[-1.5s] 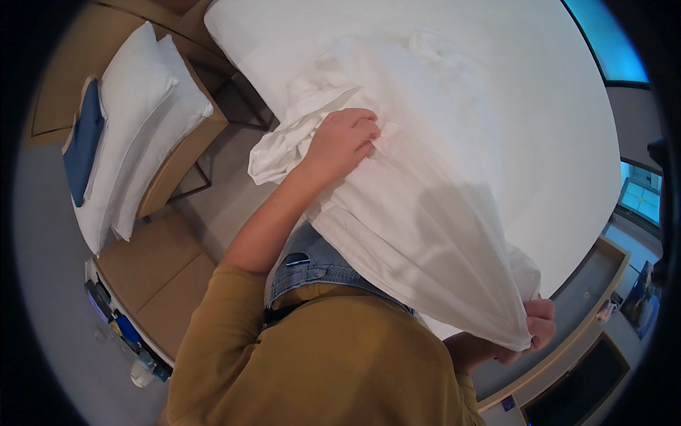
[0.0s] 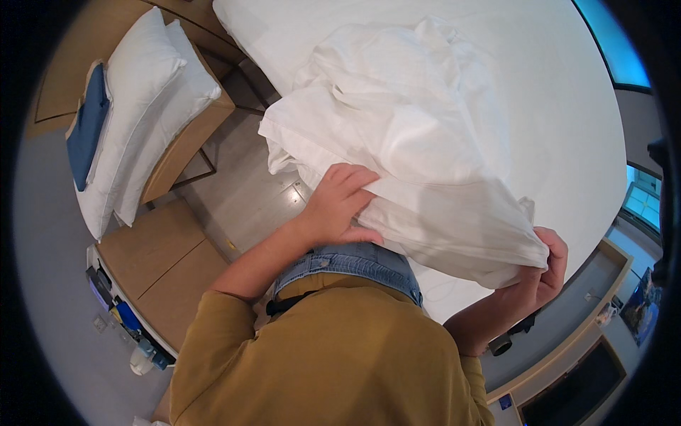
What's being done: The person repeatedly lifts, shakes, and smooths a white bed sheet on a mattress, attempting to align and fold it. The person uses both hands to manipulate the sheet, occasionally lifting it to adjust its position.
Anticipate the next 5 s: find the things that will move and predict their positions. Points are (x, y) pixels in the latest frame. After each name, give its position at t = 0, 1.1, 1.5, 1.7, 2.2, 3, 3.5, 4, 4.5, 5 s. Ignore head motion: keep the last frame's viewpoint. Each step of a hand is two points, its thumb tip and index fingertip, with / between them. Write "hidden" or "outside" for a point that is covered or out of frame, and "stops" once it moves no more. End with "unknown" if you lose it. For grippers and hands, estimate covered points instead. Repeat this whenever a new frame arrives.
white bed sheet: (404, 154) (397, 143) (404, 137) (407, 141) (396, 143) (380, 143) (391, 139) (389, 144) (425, 150) (497, 191)
left hand: (371, 220)/(368, 196) (459, 257)/(465, 250) (424, 206)/(432, 197) (339, 174)/(345, 159) (292, 168)/(295, 153) (234, 175)/(237, 160) (298, 186)/(296, 162) (245, 153)/(243, 145) (237, 168)/(231, 132) (281, 130)/(269, 127)
right hand: (541, 247)/(534, 232) (491, 276)/(545, 236) (519, 239)/(519, 231) (537, 232)/(532, 223) (539, 226)/(537, 215) (548, 220)/(546, 208) (547, 224)/(545, 213) (538, 227)/(534, 221) (560, 261)/(561, 252) (607, 282)/(618, 275)

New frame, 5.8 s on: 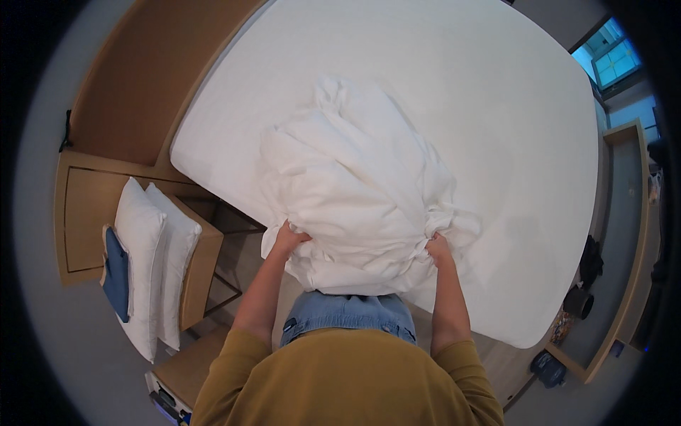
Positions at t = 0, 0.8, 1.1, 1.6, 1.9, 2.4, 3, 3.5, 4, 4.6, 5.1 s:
white bed sheet: (356, 192) (286, 118) (225, 66) (296, 132) (380, 157) (405, 164) (438, 182) (476, 197) (511, 215) (512, 209) (481, 209)
left hand: (311, 236)/(300, 219) (265, 164)/(254, 152) (233, 133)/(223, 130) (354, 263)/(365, 263) (441, 300)/(448, 292) (464, 298)/(472, 284) (458, 265)/(467, 257) (469, 262)/(478, 249) (508, 295)/(521, 289) (510, 316)/(521, 311) (492, 314)/(503, 311)
right hand: (419, 239)/(427, 231) (319, 90)/(322, 87) (313, 9)/outside (462, 113)/(467, 114) (579, 134)/(577, 125) (488, 277)/(475, 288) (530, 297)/(527, 289) (562, 318)/(561, 302) (554, 318)/(548, 292) (525, 313)/(531, 310) (512, 329)/(516, 324)

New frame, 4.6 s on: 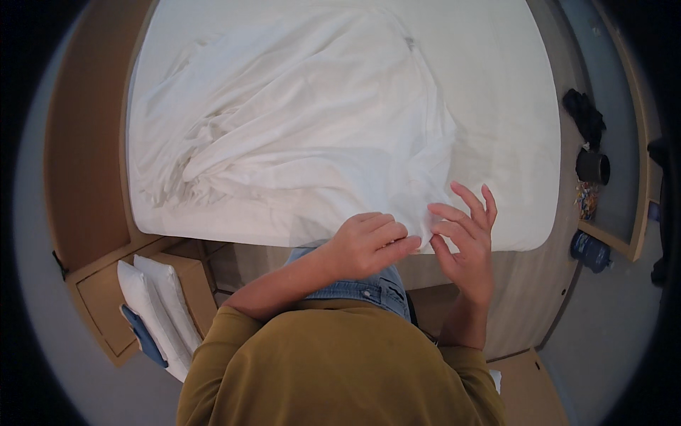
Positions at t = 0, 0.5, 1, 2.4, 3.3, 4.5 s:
white bed sheet: (314, 117) (274, 144) (236, 158) (381, 241) (296, 202) (314, 236)
left hand: (404, 247)/(413, 238) (376, 252)/(379, 247) (333, 244)/(328, 232) (316, 285)/(311, 281) (349, 297)/(350, 280) (342, 303)/(337, 277)
right hand: (436, 234)/(437, 230) (413, 266)/(406, 261) (412, 303)/(403, 297) (469, 421)/outside (481, 354)/(485, 352) (537, 333)/(539, 337)

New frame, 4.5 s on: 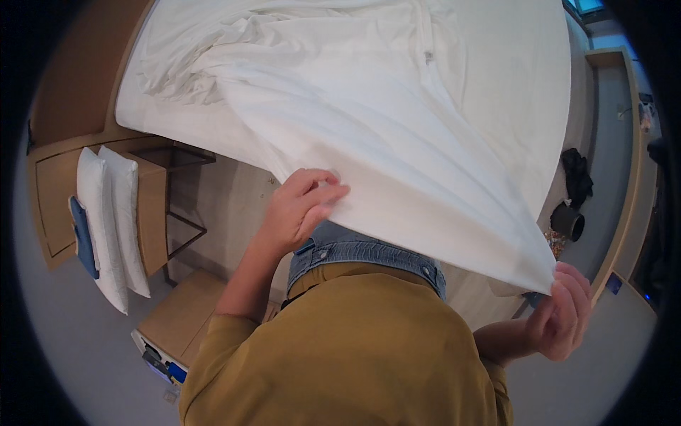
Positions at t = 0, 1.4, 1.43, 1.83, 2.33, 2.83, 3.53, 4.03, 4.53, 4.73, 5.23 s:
white bed sheet: (356, 117) (387, 84) (402, 91) (491, 139) (431, 115) (419, 112) (399, 108) (404, 110) (413, 115) (398, 109) (377, 86)
left hand: (343, 217)/(343, 188) (256, 140)/(251, 141) (276, 178)/(269, 187) (477, 218)/(485, 211) (441, 215)/(439, 210) (434, 200)/(437, 194) (399, 172)/(403, 166) (399, 170)/(402, 163) (390, 215)/(388, 209) (382, 194)/(384, 189) (330, 153)/(333, 148)
right hand: (552, 283)/(558, 281) (534, 222)/(538, 207) (546, 221)/(551, 207) (606, 273)/(611, 272) (480, 237)/(493, 222) (456, 212)/(458, 211) (466, 216)/(468, 212) (467, 217)/(469, 213) (475, 219)/(479, 214) (473, 226)/(477, 223) (483, 221)/(484, 219)

